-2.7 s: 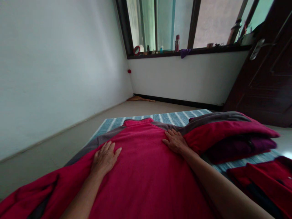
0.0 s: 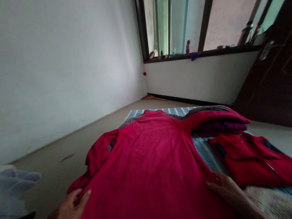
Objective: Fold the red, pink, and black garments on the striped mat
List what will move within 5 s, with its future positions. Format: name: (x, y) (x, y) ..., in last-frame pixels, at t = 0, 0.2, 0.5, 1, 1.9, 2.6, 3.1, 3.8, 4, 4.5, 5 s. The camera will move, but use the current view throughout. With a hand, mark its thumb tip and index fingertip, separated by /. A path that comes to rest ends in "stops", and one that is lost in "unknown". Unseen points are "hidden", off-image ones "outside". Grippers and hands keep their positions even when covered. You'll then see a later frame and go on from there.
pink-red fleece jacket with grey panels: (150, 163) (149, 160) (149, 157) (152, 154) (151, 145) (148, 141) (150, 138) (150, 138) (150, 138) (150, 138) (155, 134)
right hand: (206, 181)/(205, 180) (211, 181)/(210, 184) (212, 189)/(215, 193) (197, 161)/(199, 164) (192, 138)/(192, 141) (180, 129)/(179, 129) (173, 131)/(173, 128) (172, 130)/(172, 128) stops

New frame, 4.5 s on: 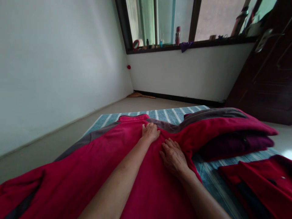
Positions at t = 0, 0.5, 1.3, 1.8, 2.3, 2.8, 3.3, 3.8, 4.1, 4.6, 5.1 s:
pink-red fleece jacket with grey panels: (128, 167) (133, 162) (135, 158) (133, 165) stops
left hand: (159, 129)/(156, 128) (163, 125)/(164, 124) (158, 122)/(159, 120) (160, 129)/(158, 126) (161, 130)/(159, 126) (161, 128)/(158, 125) (161, 128)/(159, 123) (162, 129)/(158, 125) (160, 131)/(157, 126) (162, 130)/(157, 125) (162, 131)/(158, 126)

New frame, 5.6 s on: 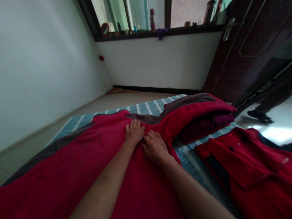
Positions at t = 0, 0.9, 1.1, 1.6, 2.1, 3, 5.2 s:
pink-red fleece jacket with grey panels: (112, 167) (112, 167) (112, 167) (112, 167) (112, 167) (112, 167) (101, 215)
left hand: (143, 126)/(139, 122) (140, 136)/(135, 127) (141, 139)/(136, 133) (133, 156)/(126, 147) unknown
right hand: (143, 145)/(143, 140) (143, 147)/(143, 141) (144, 146)/(144, 142) (144, 148)/(145, 143) (145, 149)/(145, 142) (189, 190)/(187, 179) outside/(170, 205)

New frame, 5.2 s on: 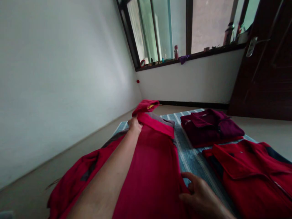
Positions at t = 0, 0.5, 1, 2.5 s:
pink-red fleece jacket with grey panels: (141, 167) (130, 175) (130, 185) (130, 178)
left hand: (139, 113)/(138, 113) (110, 120)/(112, 119) (110, 128)/(111, 127) (111, 138)/(113, 137)
right hand: (183, 195)/(178, 177) (158, 198)/(155, 184) (153, 208)/(152, 195) (145, 206)/(143, 209)

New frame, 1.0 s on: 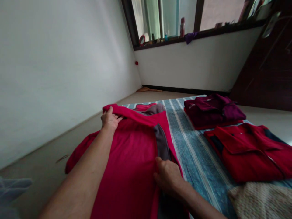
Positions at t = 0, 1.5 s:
left hand: (113, 107)/(113, 107) (114, 118)/(116, 117)
right hand: (159, 173)/(157, 165) (153, 172)/(151, 174)

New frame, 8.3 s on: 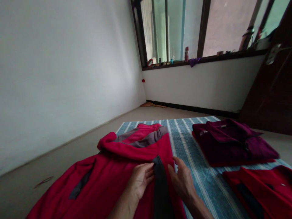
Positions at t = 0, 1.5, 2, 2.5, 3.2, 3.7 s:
pink-red fleece jacket with grey panels: (128, 176) (134, 172) stops
right hand: (171, 165)/(171, 158) (172, 148)/(171, 152) (172, 147)/(172, 155) (173, 149)/(171, 154) (171, 145)/(171, 149) (171, 145)/(171, 149)

